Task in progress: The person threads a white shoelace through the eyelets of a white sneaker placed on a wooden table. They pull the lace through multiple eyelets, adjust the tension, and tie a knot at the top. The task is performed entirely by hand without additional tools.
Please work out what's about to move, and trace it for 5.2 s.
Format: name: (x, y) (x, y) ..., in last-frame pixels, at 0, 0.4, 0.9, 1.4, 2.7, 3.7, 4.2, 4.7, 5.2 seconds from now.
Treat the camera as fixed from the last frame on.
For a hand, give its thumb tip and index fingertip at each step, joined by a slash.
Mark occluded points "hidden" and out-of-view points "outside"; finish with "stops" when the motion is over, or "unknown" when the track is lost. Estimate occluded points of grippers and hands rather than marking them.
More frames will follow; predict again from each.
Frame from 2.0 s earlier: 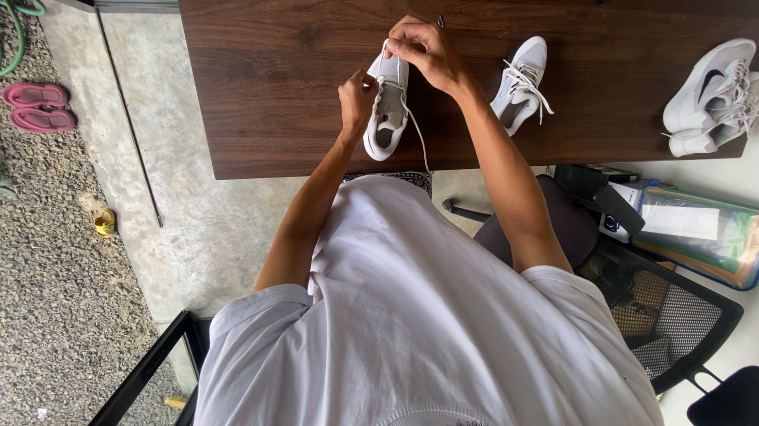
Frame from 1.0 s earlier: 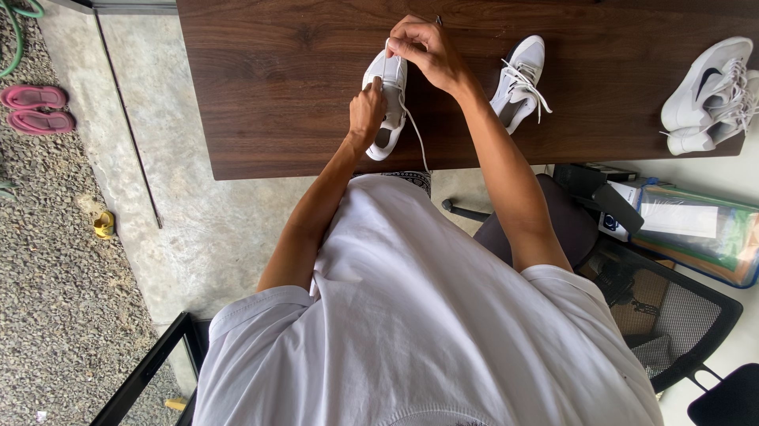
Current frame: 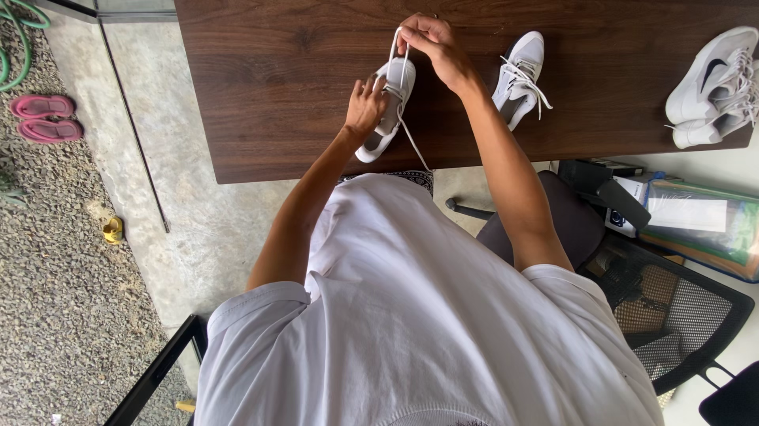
white sneaker: (389, 109) (388, 106) (372, 94) stops
white shoelace: (398, 78) (399, 85) (380, 69) (381, 74) (365, 77) (349, 78) (353, 76) (379, 82) (399, 89)
left hand: (379, 100)/(381, 91) (384, 88)/(382, 84) (367, 79)/(360, 71) (363, 25)/outside (356, 35)/(352, 27) (300, 90)/(282, 89) (361, 82)/(358, 88) (359, 80)/(360, 94) (360, 79)/(359, 95)
right hand: (403, 34)/(400, 48) (401, 21)/(401, 45) (374, 29)/(380, 32) (368, 26)/(372, 18) (384, 86)/(370, 75) (382, 82)/(387, 81) (381, 82)/(387, 82) (439, 89)/(442, 89) (516, 112)/(517, 111)

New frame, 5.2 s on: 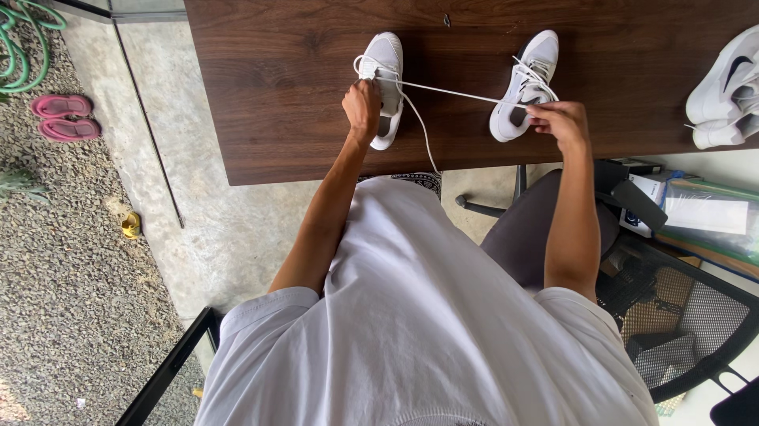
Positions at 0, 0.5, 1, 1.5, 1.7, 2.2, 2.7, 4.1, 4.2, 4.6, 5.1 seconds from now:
white sneaker: (384, 91) (386, 89) (373, 101) stops
white shoelace: (410, 85) (424, 89) (420, 103) (402, 102) (393, 92) (377, 82) (367, 86) (371, 78) (369, 72) (369, 98) (372, 99)
left hand: (372, 76)/(370, 91) (373, 77)/(371, 91) (361, 93)/(359, 107) (360, 96)/(366, 86) (361, 88)/(358, 88) (338, 57)/(338, 56) outside/(282, 6) (377, 71)/(391, 34) (446, 107)/(505, 72) (390, 134)/(406, 132) (376, 116)/(356, 105)
right hand: (531, 109)/(532, 108) (584, 134)/(584, 135) (571, 150)/(572, 150) (481, 121)/(480, 117) (411, 86)/(406, 84) (382, 100)/(393, 84) (414, 76)/(418, 85) unknown

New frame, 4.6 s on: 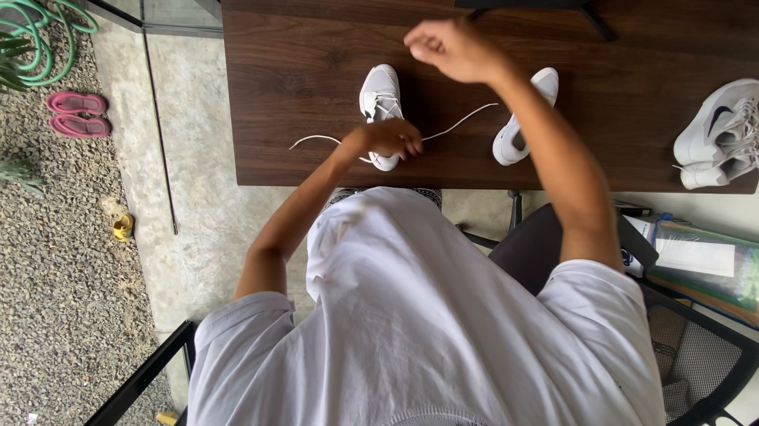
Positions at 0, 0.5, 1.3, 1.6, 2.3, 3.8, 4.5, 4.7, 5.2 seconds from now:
white shoelace: (385, 109) (386, 112) (390, 103) (382, 103) (382, 105) (398, 77) (395, 73) (397, 74) (404, 85)
left hand: (402, 143)/(417, 142) (389, 128)/(370, 117) (377, 96)/(379, 104) (345, 103)/(346, 112) (238, 152)/(232, 154) (376, 51)/(375, 39) (370, 39)/(370, 26) (378, 43)/(379, 34) (401, 59)/(402, 48)
right hand: (414, 53)/(408, 44) (394, 124)/(405, 113) (405, 106)/(407, 105) (407, 107)/(408, 109) (447, 119)/(445, 125) (441, 105)/(437, 102) (426, 111)/(427, 103) (418, 104)/(420, 98) (408, 106)/(411, 99)

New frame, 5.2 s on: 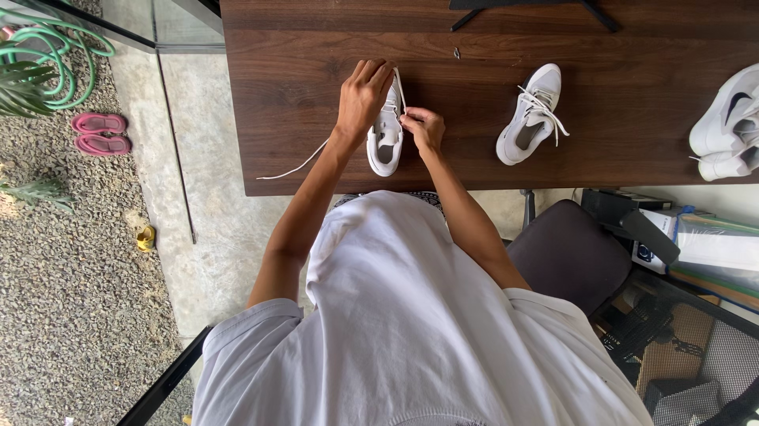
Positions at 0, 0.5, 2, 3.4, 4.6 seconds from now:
white shoelace: (396, 97) (395, 99) (387, 105) (393, 100) (393, 79)
left hand: (389, 73)/(389, 62) (389, 74)/(387, 65) (380, 81)/(378, 70) (383, 81)/(381, 69) (374, 49)/(377, 39)
right hand: (403, 116)/(406, 110) (400, 116)/(403, 110) (393, 124)/(397, 122) (398, 111)/(403, 106) (399, 95)/(401, 91)

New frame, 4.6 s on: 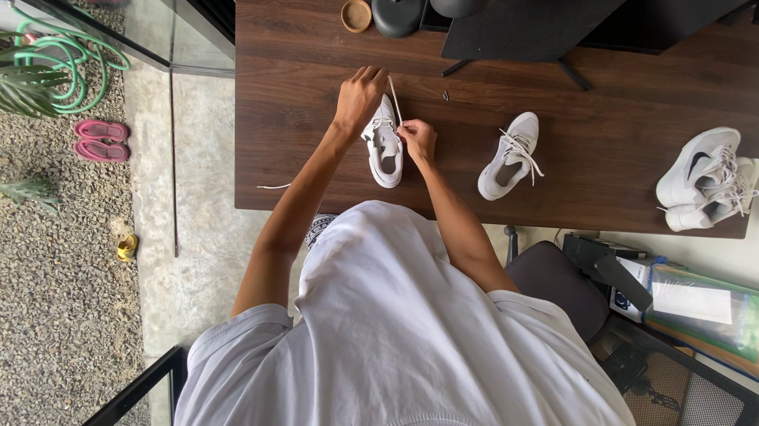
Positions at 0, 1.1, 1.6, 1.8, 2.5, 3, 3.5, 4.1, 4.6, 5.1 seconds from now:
left hand: (378, 81)/(381, 72) (376, 75)/(377, 65) (377, 74)/(377, 65) (377, 73)/(377, 63) (376, 74)/(379, 59) (383, 79)/(386, 62) (384, 82)/(387, 65) (389, 83)/(388, 67) (380, 111)/(365, 114) (393, 140)/(390, 140)
right hand: (397, 124)/(399, 121) (395, 130)/(396, 128) (392, 128)/(395, 126) (391, 133)/(395, 125) (393, 134)/(396, 128) (396, 135)/(399, 119) (393, 136)/(397, 128) (393, 122)/(396, 120) (398, 108)/(398, 105) (398, 105)/(399, 104)

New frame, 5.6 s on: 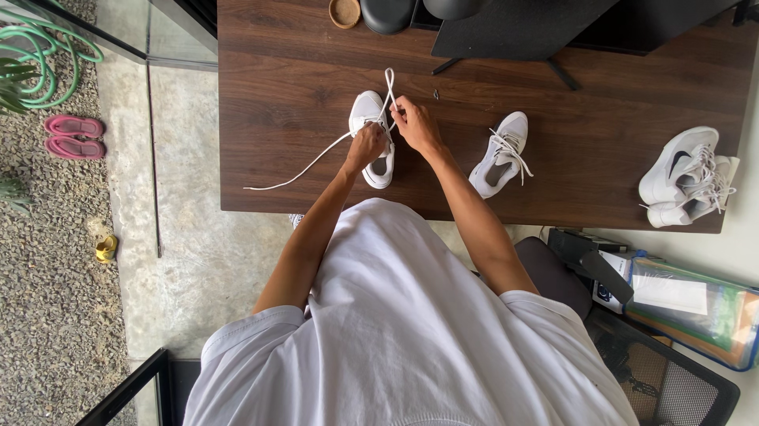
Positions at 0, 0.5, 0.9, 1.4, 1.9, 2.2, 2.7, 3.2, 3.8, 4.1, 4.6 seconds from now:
white shoelace: (385, 109) (384, 115) (382, 122) (347, 145) (341, 155) (341, 150) (349, 136) (366, 125) (352, 128) (348, 131) (338, 136)
left hand: (384, 131)/(380, 134) (376, 135)/(376, 133) (370, 148)/(366, 146) (279, 185)/(283, 186) (240, 216)/(251, 216) (253, 225)/(260, 227) (319, 144)/(318, 142) (363, 122)/(358, 115) (315, 130)/(312, 136) (286, 138)/(289, 147) (276, 139)/(277, 146)
right hand: (395, 111)/(396, 109) (390, 128)/(399, 109) (394, 133)/(408, 106) (391, 133)/(400, 116) (389, 135)/(395, 118) (390, 133)/(392, 124) (390, 133)/(385, 132) (393, 143)/(390, 140) (393, 141)/(388, 137) (391, 144)/(388, 130) (363, 125)/(366, 133)

